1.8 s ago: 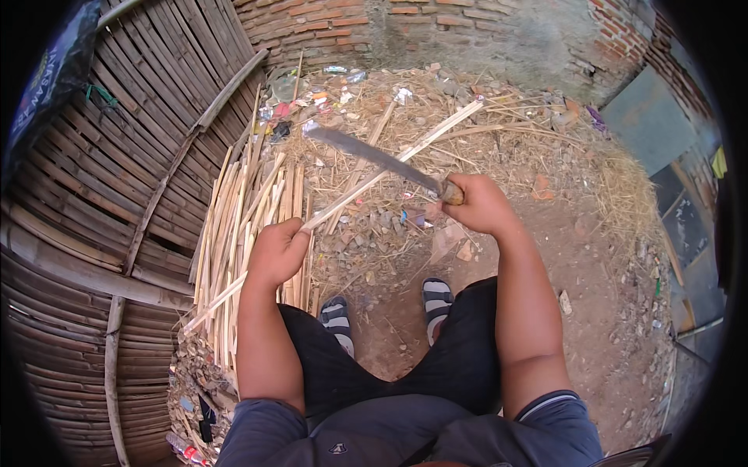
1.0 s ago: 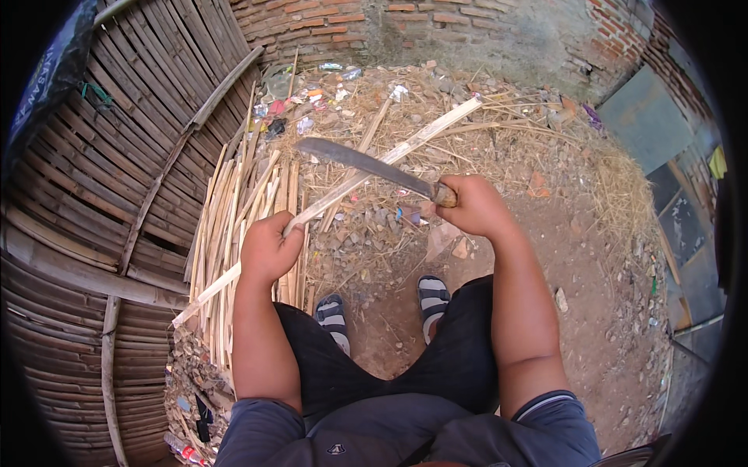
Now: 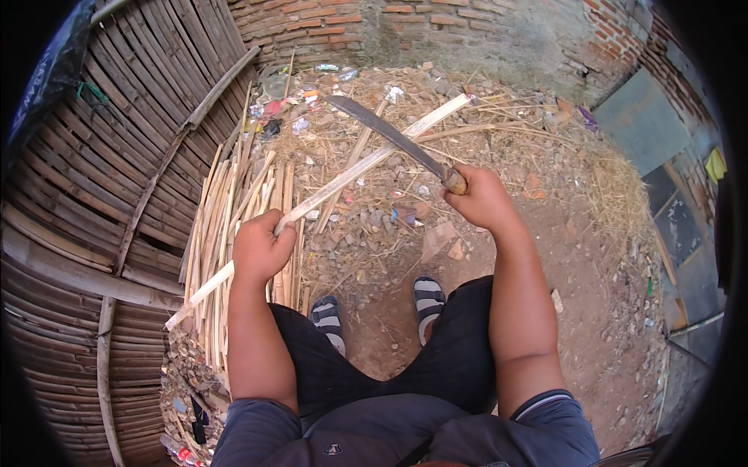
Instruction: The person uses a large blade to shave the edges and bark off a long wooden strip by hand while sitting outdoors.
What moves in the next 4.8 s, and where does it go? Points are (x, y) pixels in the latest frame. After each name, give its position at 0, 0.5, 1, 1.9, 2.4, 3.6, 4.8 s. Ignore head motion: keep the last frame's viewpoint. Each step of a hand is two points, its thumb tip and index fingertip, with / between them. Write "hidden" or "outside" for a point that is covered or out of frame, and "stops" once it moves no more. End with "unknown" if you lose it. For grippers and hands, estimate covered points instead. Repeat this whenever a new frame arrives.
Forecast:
machete with wooden handle: (400, 140) (381, 159) (385, 157) (395, 143) (407, 134) (375, 167) (368, 177)
right hand: (443, 197)/(450, 185) (435, 206)/(440, 190) (438, 202)/(447, 189) (445, 197)/(450, 183) (448, 193)/(455, 182) (435, 208)/(438, 192) (432, 214)/(433, 196)

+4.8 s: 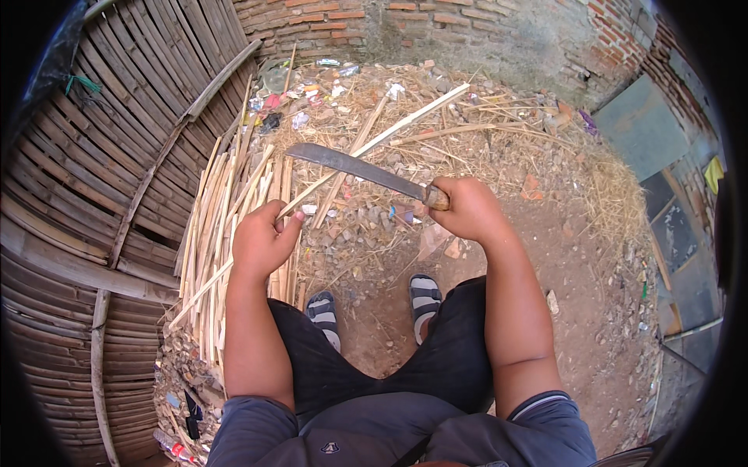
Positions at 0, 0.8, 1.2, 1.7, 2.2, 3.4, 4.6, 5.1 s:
machete with wooden handle: (370, 173) (388, 150) (399, 138) (392, 144) (372, 163) (384, 144) (351, 185) (351, 185)
long pale wooden strip: (313, 188) (316, 188) (315, 186) (314, 185) (323, 193) (326, 195) stops
left hand: (300, 216)/(284, 221) (290, 204)/(282, 215) (290, 205)/(281, 212) (288, 205)/(279, 213) (299, 208)/(286, 224) (303, 209)/(292, 228) (303, 211)/(299, 228) (304, 213)/(301, 230)
right hand: (434, 212)/(435, 194) (440, 201)/(445, 187) (446, 197)/(450, 183) (442, 200)/(446, 186) (430, 208)/(436, 195) (432, 198)/(438, 185) (415, 218)/(419, 203) (408, 217)/(419, 201)

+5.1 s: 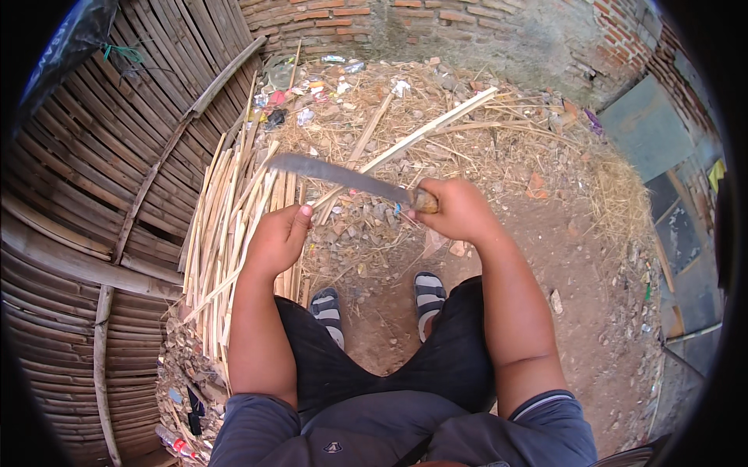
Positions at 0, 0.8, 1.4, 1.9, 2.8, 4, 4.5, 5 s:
machete with wooden handle: (356, 181) (387, 141) (358, 163) (355, 170) (408, 129) (367, 167) (377, 154) (387, 136)
left hand: (309, 209)/(306, 226) (327, 225)/(304, 226) (331, 227)/(307, 230) (331, 230)/(309, 231) (328, 229)/(304, 229) (326, 225)/(302, 229) (325, 227)/(303, 230) (337, 231)/(314, 228)
right hand: (413, 214)/(424, 198) (430, 194)/(441, 183) (411, 209)/(420, 196) (409, 212)/(418, 198) (439, 187)/(450, 179) (421, 206)/(430, 192) (427, 199)/(438, 188) (426, 191)/(436, 184)

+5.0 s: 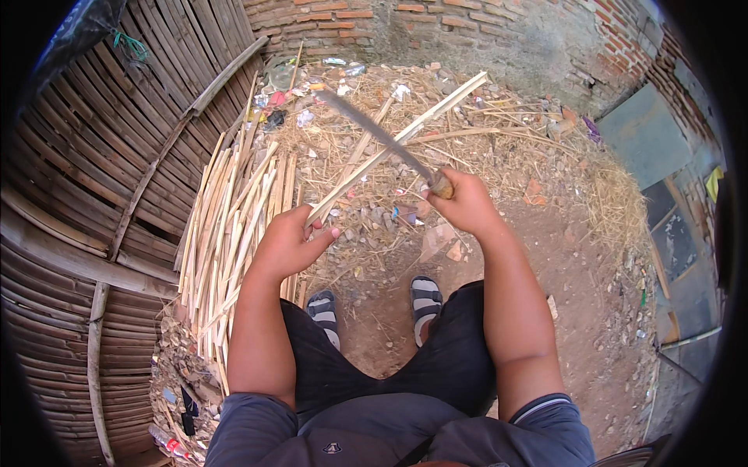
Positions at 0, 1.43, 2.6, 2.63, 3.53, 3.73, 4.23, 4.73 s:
machete with wooden handle: (387, 140) (396, 140) (432, 115) (427, 118) (447, 111) (389, 146) (402, 133) (419, 123)
left hand: (335, 234)/(312, 231) (319, 226)/(294, 233) (316, 224)/(293, 233) stops
right hand: (424, 196)/(434, 188) (437, 194)/(446, 185) (457, 178)/(467, 168) (454, 181)/(463, 171) (463, 176)/(472, 168) (443, 193)/(449, 181) (444, 190)/(452, 177) (452, 184)/(460, 174)

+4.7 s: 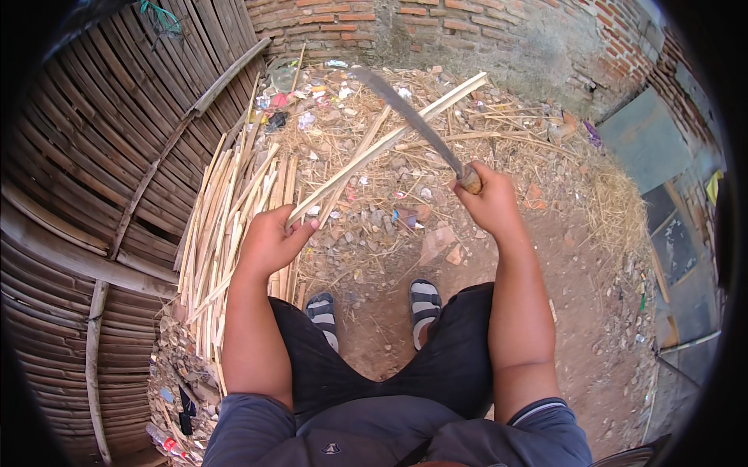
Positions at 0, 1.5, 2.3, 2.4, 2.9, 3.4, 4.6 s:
machete with wooden handle: (421, 126) (407, 142) (370, 170) (410, 139) (416, 134) (383, 157) (403, 140)
long pale wooden strip: (333, 183) (324, 185) (325, 189) (321, 187) (318, 187) (321, 186) (337, 195)
left hand: (314, 224)/(292, 232) (311, 217)/(288, 217) (315, 218)/(292, 214) (310, 216)/(288, 214) (307, 214)/(285, 210) (309, 216)/(288, 213) (335, 238)/(310, 235)
right hand: (453, 188)/(462, 178) (444, 199)/(454, 190) (428, 211)/(434, 198) (443, 197)/(452, 188) (448, 195)/(457, 185) (433, 205)/(440, 193) (433, 197)/(441, 189)

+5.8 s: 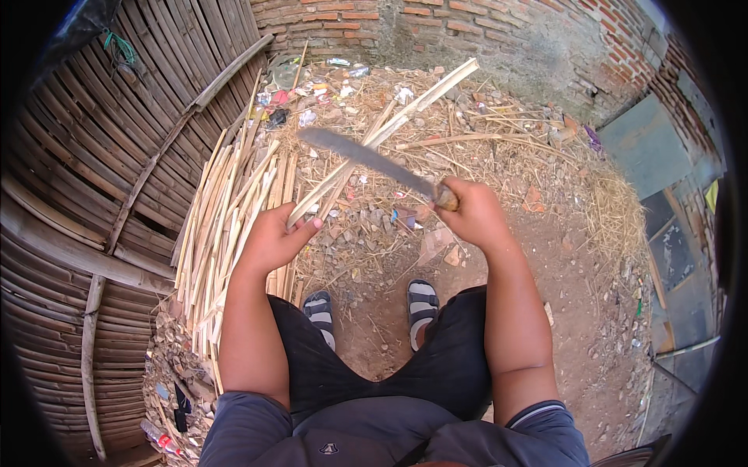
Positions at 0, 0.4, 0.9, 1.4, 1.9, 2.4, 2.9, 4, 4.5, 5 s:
machete with wooden handle: (380, 165) (421, 129) (429, 126) (409, 136) (424, 114) (448, 108) (408, 131) (440, 117) (416, 130) (420, 128)
long pale wooden strip: (334, 176) (334, 177) (328, 181) (316, 182) (309, 184) (311, 185) (312, 183) (320, 183) stops
left hand: (318, 224)/(301, 229) (315, 224)/(301, 228) (308, 221)/(292, 229) (293, 223)/(268, 239) (273, 225)/(263, 243) (273, 221)/(268, 244) (275, 218)/(272, 241) (283, 217)/(281, 242) stops
right hand: (437, 207)/(443, 195) (455, 190)/(466, 181) (458, 189)/(468, 179) (450, 195)/(460, 181) (446, 172)/(465, 160) (450, 167)/(453, 172) (437, 184)/(444, 192) (449, 177)/(449, 184) (441, 184)/(445, 191) (445, 182)/(449, 188)

